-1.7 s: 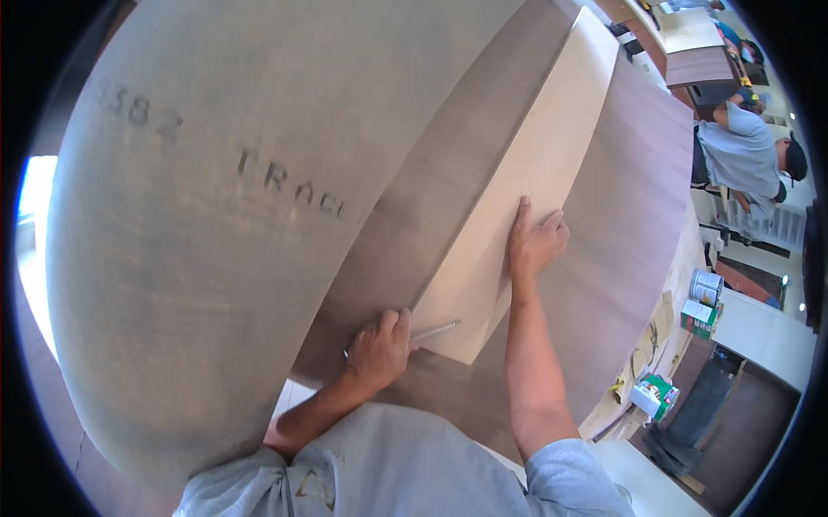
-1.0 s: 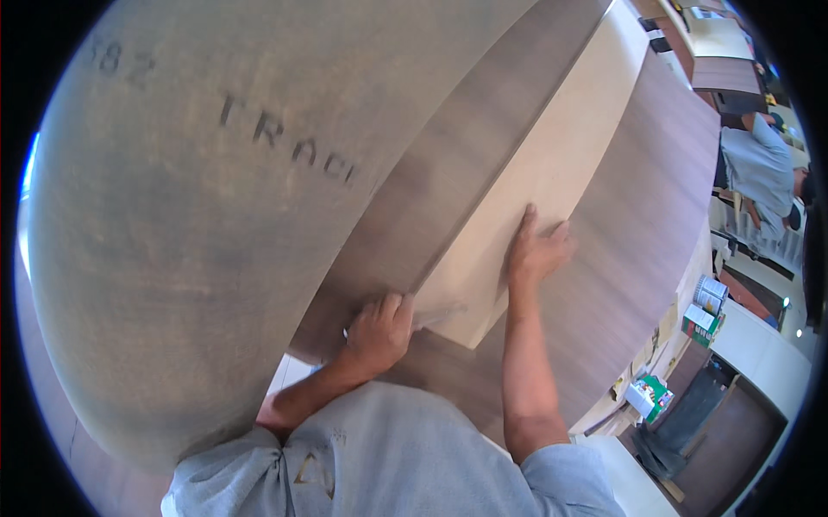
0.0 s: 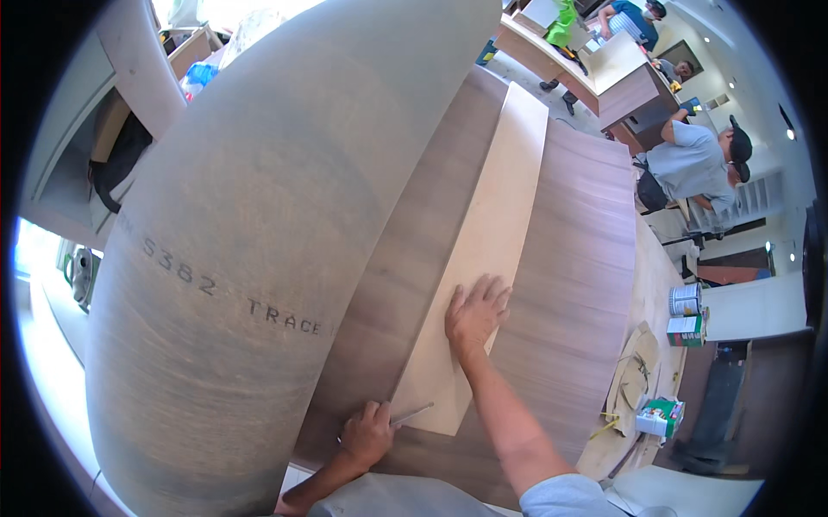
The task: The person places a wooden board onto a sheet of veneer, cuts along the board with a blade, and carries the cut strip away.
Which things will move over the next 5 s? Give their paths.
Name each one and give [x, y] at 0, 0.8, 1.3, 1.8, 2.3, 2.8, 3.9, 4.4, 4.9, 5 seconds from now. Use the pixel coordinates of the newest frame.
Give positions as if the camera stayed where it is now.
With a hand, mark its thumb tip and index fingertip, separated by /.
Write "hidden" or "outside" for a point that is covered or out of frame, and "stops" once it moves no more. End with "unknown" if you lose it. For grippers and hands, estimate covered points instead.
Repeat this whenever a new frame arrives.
long light wooden board: [489, 246] [497, 231] [496, 230] [499, 218] [494, 216] stops
silver utility knife: [393, 423] [350, 335] [400, 224] [475, 151] [504, 100] [487, 105] [489, 146] hidden hidden hidden
left hand: [398, 424]/[387, 406] [355, 366]/[355, 346] [406, 243]/[399, 222] [476, 159]/[470, 142] [504, 105]/[498, 100] [499, 97]/[495, 96] [485, 158]/[485, 134] [501, 111]/[498, 101] [505, 97]/[501, 99] [507, 92]/[503, 91]
right hand: [462, 286]/[493, 275] [454, 289]/[477, 266] [454, 289]/[480, 268] [455, 296]/[478, 270] [451, 302]/[473, 277] [448, 306]/[472, 284] [454, 293]/[477, 266] [451, 303]/[473, 276] [448, 307]/[469, 285] [448, 305]/[469, 284]

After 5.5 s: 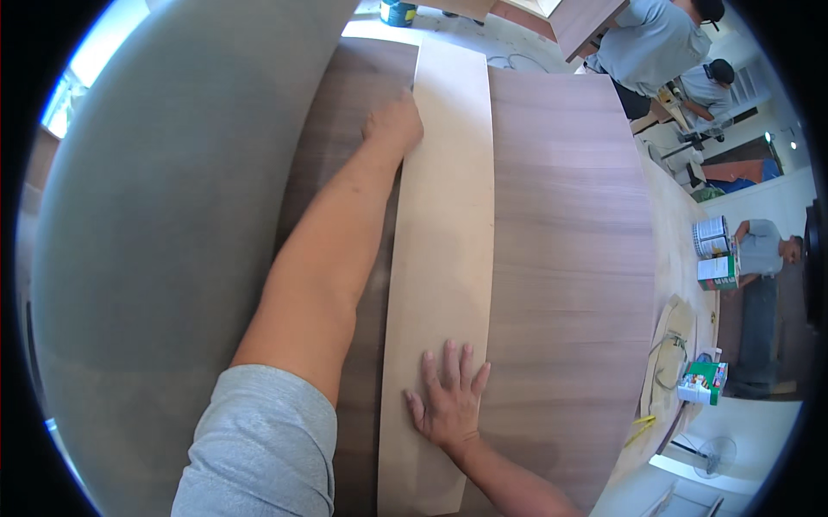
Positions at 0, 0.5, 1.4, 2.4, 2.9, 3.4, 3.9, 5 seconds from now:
silver utility knife: [406, 98] [396, 125] hidden [405, 112] [409, 78] [413, 51] [406, 111] hidden
left hand: [406, 110]/[399, 89] [401, 142]/[389, 109] [414, 61]/[412, 62] [406, 130]/[399, 107] [417, 59]/[412, 58] [417, 69]/[411, 70] [405, 133]/[396, 110] [415, 83]/[412, 76]

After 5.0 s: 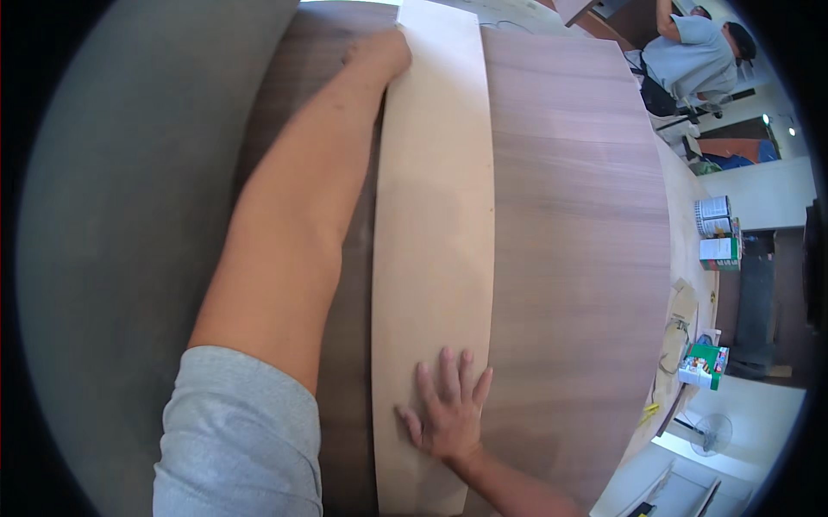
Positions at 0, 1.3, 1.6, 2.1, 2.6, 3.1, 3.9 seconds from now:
long light wooden board: [435, 233] [434, 259] [436, 254] [431, 276] [427, 279] [411, 283] [385, 289]
silver utility knife: hidden [375, 94] [386, 76] [375, 163] [364, 272] [369, 409] [330, 467]
left hand: [396, 47]/[393, 40] [386, 101]/[381, 107] [383, 104]/[383, 106] [375, 196]/[374, 188] [363, 301]/[357, 288] [368, 433]/[360, 427] [336, 483]/[328, 479]
right hand: [400, 408]/[419, 362] [402, 395]/[421, 351] [406, 395]/[425, 351] [406, 386]/[425, 346] [404, 381]/[424, 341] unknown

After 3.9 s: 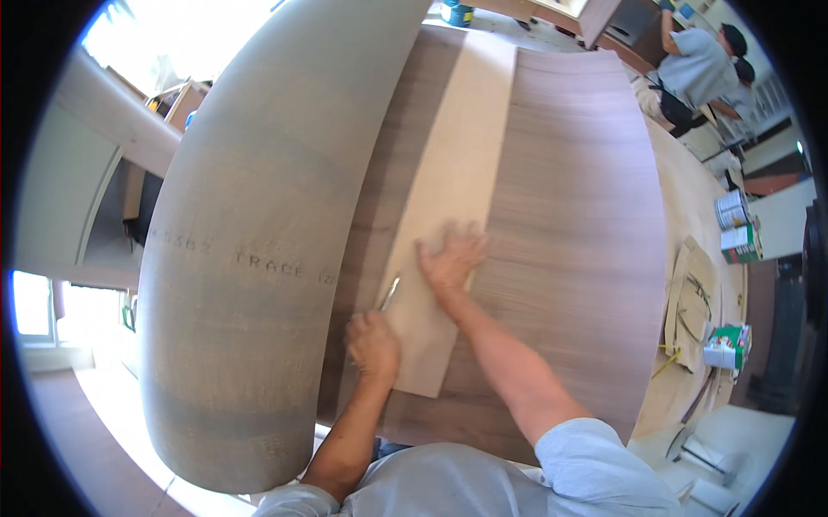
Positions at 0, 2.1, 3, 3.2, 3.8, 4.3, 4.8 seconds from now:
long light wooden board: [455, 194] [407, 193] [409, 200] [408, 202] [409, 219] stops
silver utility knife: [387, 300] [371, 231] [376, 243] [377, 242] [371, 275] [144, 174] [228, 171]
large roll of veneer: [265, 213] [265, 213] [265, 213] [265, 213] [265, 213] [285, 219] [297, 224]
brown wood-grain veneer sheet: [563, 233] [563, 233] [563, 233] [563, 233] [563, 233] [546, 281] [539, 304]
left hand: [386, 319]/[379, 317] [369, 246]/[363, 245] [375, 253]/[364, 252] [373, 253]/[362, 251] [362, 286]/[357, 281] [200, 73]/[199, 79] [216, 183]/[223, 171]
right hand: [418, 241]/[453, 217] [371, 374]/[388, 340] [371, 385]/[389, 350] [373, 386]/[390, 349] [438, 379]/[475, 339] [645, 299]/[641, 301] [661, 231]/[657, 253]

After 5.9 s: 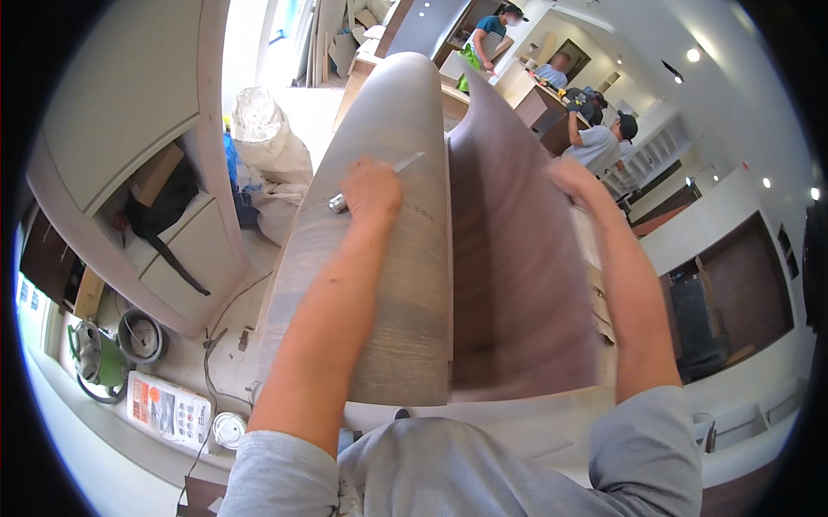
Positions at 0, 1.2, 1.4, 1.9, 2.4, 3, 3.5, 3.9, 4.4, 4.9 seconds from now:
long light wooden board: [446, 243] [446, 243] [446, 243] [446, 243] [445, 250] [445, 248] [445, 245] [447, 243] [470, 281] [520, 315]
silver utility knife: [382, 176] [383, 168] [385, 166] [429, 166] [470, 367] [443, 353] [449, 351] [449, 348] [441, 354] [497, 372]
large roll of veneer: [378, 220] [380, 224] [380, 224] [411, 228] [475, 249] [466, 247] [475, 246] [477, 246] [474, 251] [519, 268]
brown wood-grain veneer sheet: [515, 258] [510, 282] [527, 286] stops
left hand: [386, 171]/[383, 172] [392, 169]/[378, 163] [391, 170]/[378, 164] [430, 174]/[416, 169] [482, 379]/[468, 369] [466, 365]/[447, 354] [471, 364]/[452, 352] [471, 363]/[453, 350] [463, 366]/[448, 352] [512, 374]/[502, 357]
right hand: [547, 169]/[552, 178] [565, 312]/[580, 306] [505, 332]/[522, 317] [457, 355]/[474, 328] [427, 343]/[435, 338] [426, 340]/[432, 338] [429, 327]/[438, 332] [433, 325]/[440, 335] [492, 344]/[497, 350] [576, 383]/[568, 387]

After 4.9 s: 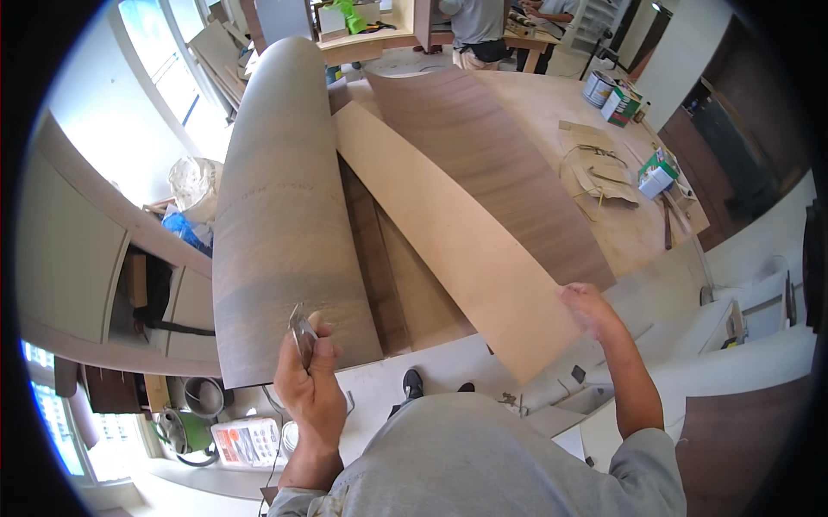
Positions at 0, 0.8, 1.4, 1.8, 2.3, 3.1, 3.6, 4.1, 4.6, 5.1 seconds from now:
long light wooden board: [446, 226] [556, 307] [610, 280] [628, 389] [593, 458] [567, 487] [569, 474] [586, 463] [669, 414] [669, 414]
silver utility knife: [303, 336] hidden hidden [179, 237] [188, 228] [207, 210] [207, 212] [205, 217] [260, 221] [294, 218]
large roll of veneer: [282, 213] [321, 227] [321, 227] [271, 215] [290, 200] [309, 199] [304, 206] [310, 202] [341, 198] [364, 179]
left hand: [323, 334]/[320, 314] [437, 266]/[452, 260] [499, 328]/[489, 322] [225, 184]/[220, 179] [282, 157]/[275, 154] [300, 153]/[290, 152] [265, 187]/[254, 189] [223, 231]/[211, 237] [266, 228]/[255, 231] [299, 224]/[285, 224]
right hand: [558, 284]/[553, 292] [610, 397]/[621, 395] [623, 343]/[615, 360] [599, 434]/[585, 444] [532, 506]/[516, 516] [543, 514]/outside [539, 508]/[523, 514] [528, 496]/[522, 505] [563, 388]/[563, 393] [608, 320]/[606, 323]

